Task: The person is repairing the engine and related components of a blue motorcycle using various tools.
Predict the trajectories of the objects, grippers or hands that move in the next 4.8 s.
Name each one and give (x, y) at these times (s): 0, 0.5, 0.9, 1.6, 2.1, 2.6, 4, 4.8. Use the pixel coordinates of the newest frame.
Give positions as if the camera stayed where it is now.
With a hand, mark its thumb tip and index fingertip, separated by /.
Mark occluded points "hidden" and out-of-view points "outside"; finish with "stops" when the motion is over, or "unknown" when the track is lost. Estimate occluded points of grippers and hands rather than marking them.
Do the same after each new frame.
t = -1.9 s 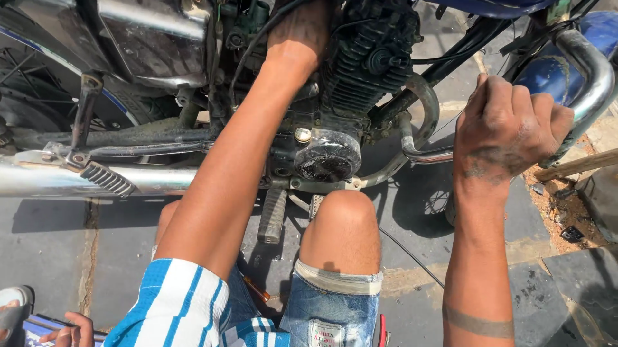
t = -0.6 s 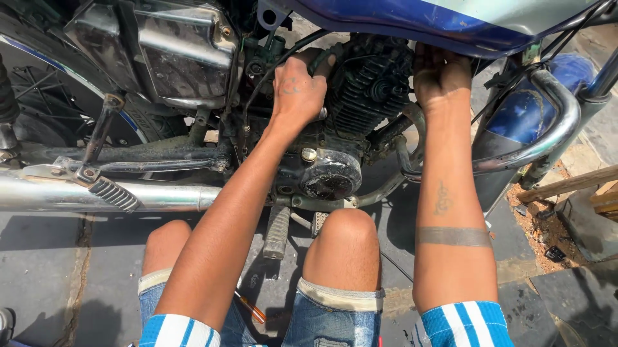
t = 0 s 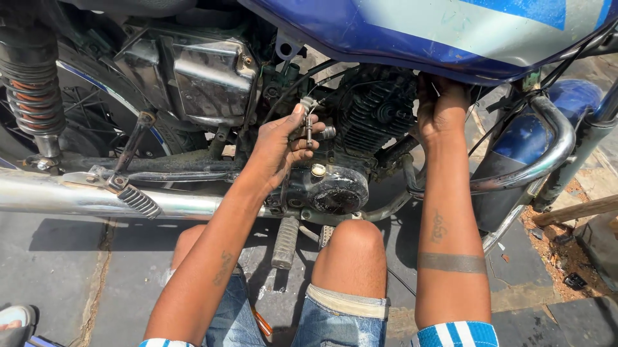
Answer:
old black control cable: (328, 79) (338, 92) (311, 77) (320, 81) (324, 88) (328, 92) (334, 111) hidden
grey ribbed rubber cable boot: (297, 123) (296, 140) (296, 211) hidden hidden hidden hidden hidden
left hand: (301, 108)/(317, 120) (302, 147)/(306, 153) (302, 219)/(294, 207) (263, 253)/(249, 233) (267, 194)/(253, 178) (281, 140)/(276, 132) (295, 109)/(303, 104) unknown
right hand: (443, 72)/(445, 62) (389, 91)/(393, 91) (327, 135)/(322, 135) (351, 73)/(345, 67) (342, 71)/(344, 68) (341, 72)/(343, 69) (349, 72)/(344, 78) (404, 103)/(400, 91)

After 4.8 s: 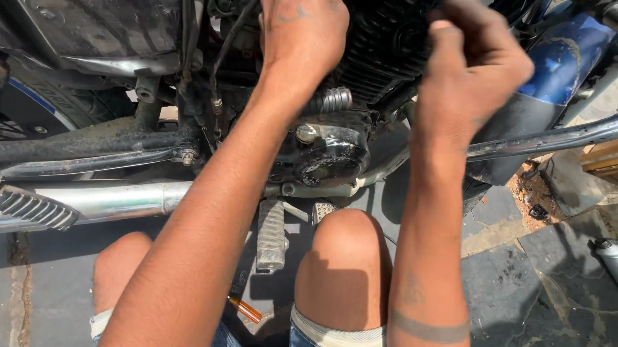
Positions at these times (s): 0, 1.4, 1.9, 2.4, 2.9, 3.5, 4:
old black control cable: hidden outside outside outside outside outside (330, 2)
right hand: (444, 18)/outside outside outside outside outside outside outside

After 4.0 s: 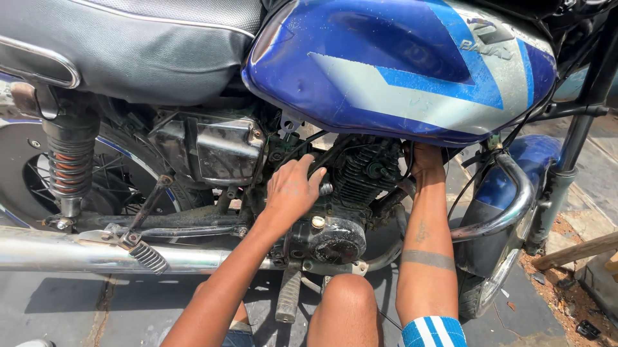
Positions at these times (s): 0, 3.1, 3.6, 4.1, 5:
long black split cable with junction and rubber boot: (389, 319) (389, 319) outside outside (496, 253)
right hand: (412, 125)/(414, 123) outside outside outside (493, 305)/(491, 284)

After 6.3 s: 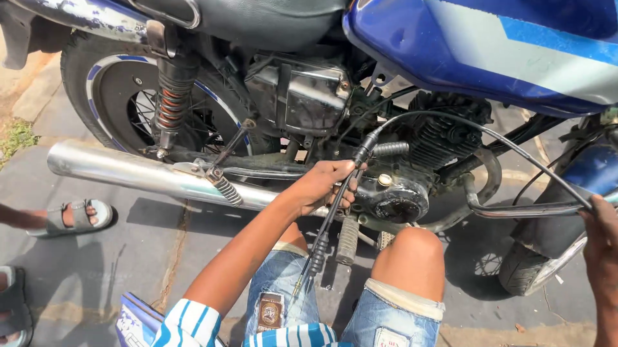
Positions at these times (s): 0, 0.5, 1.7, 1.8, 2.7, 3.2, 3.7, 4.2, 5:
long black split cable with junction and rubber boot: (473, 125) (506, 229) (313, 165) (319, 164) (340, 140) (326, 190) (339, 136) (341, 149) (346, 156)
left hand: (350, 164)/(364, 168) (327, 213)/(334, 192) (294, 197)/(294, 181) (302, 196)/(301, 180) (338, 177)/(337, 155) (408, 136)/(429, 107) (426, 116)/(421, 123) (403, 119)/(401, 121) (408, 122)/(407, 121)

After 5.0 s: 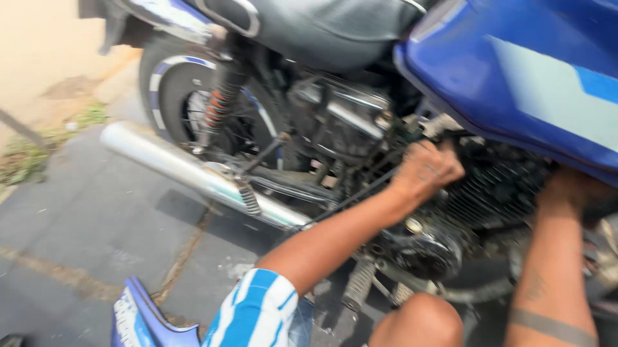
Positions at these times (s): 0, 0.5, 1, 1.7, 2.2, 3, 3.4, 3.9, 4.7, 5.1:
long black split cable with junction and rubber boot: (372, 185) (384, 188) (388, 184) (448, 135) (452, 139) (436, 148) (441, 152) (426, 161) (460, 124) (431, 132)
left hand: (438, 161)/(438, 161) (442, 168)/(441, 166) (478, 167)/(480, 163) (600, 186)/(551, 168) (581, 190)/(535, 164) (562, 198)/(536, 191) (570, 209)/(548, 200) (415, 203)/(424, 194) (393, 152)/(408, 132) (549, 227)/(576, 213)
right hand: (573, 128)/(602, 122) (560, 155)/(581, 144) (579, 204)/(581, 195) (571, 219)/(578, 207) outside (559, 239)/(568, 226) (563, 227)/(567, 213) outside/(614, 233) outside outside

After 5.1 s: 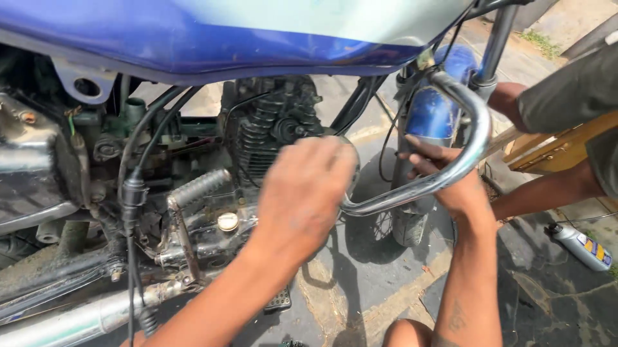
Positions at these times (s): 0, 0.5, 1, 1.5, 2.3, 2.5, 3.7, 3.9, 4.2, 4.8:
long black split cable with junction and rubber boot: (174, 111) (174, 117) (174, 110) (178, 102) (464, 56) (468, 52) (183, 170) (196, 154) (202, 164) hidden
left hand: (334, 169)/(343, 141) (375, 137)/(388, 125) (397, 106)/(391, 113) (450, 55)/(443, 60) (422, 200)/(434, 168) (416, 202)/(429, 169) (238, 107)/(234, 102) (233, 86)/(233, 73) (242, 87)/(248, 86) (221, 79)/(214, 50)
right hand: (411, 158)/(409, 139) (502, 140)/(477, 136) (538, 91)/(522, 92) (464, 35)/(450, 28) outside outside unknown

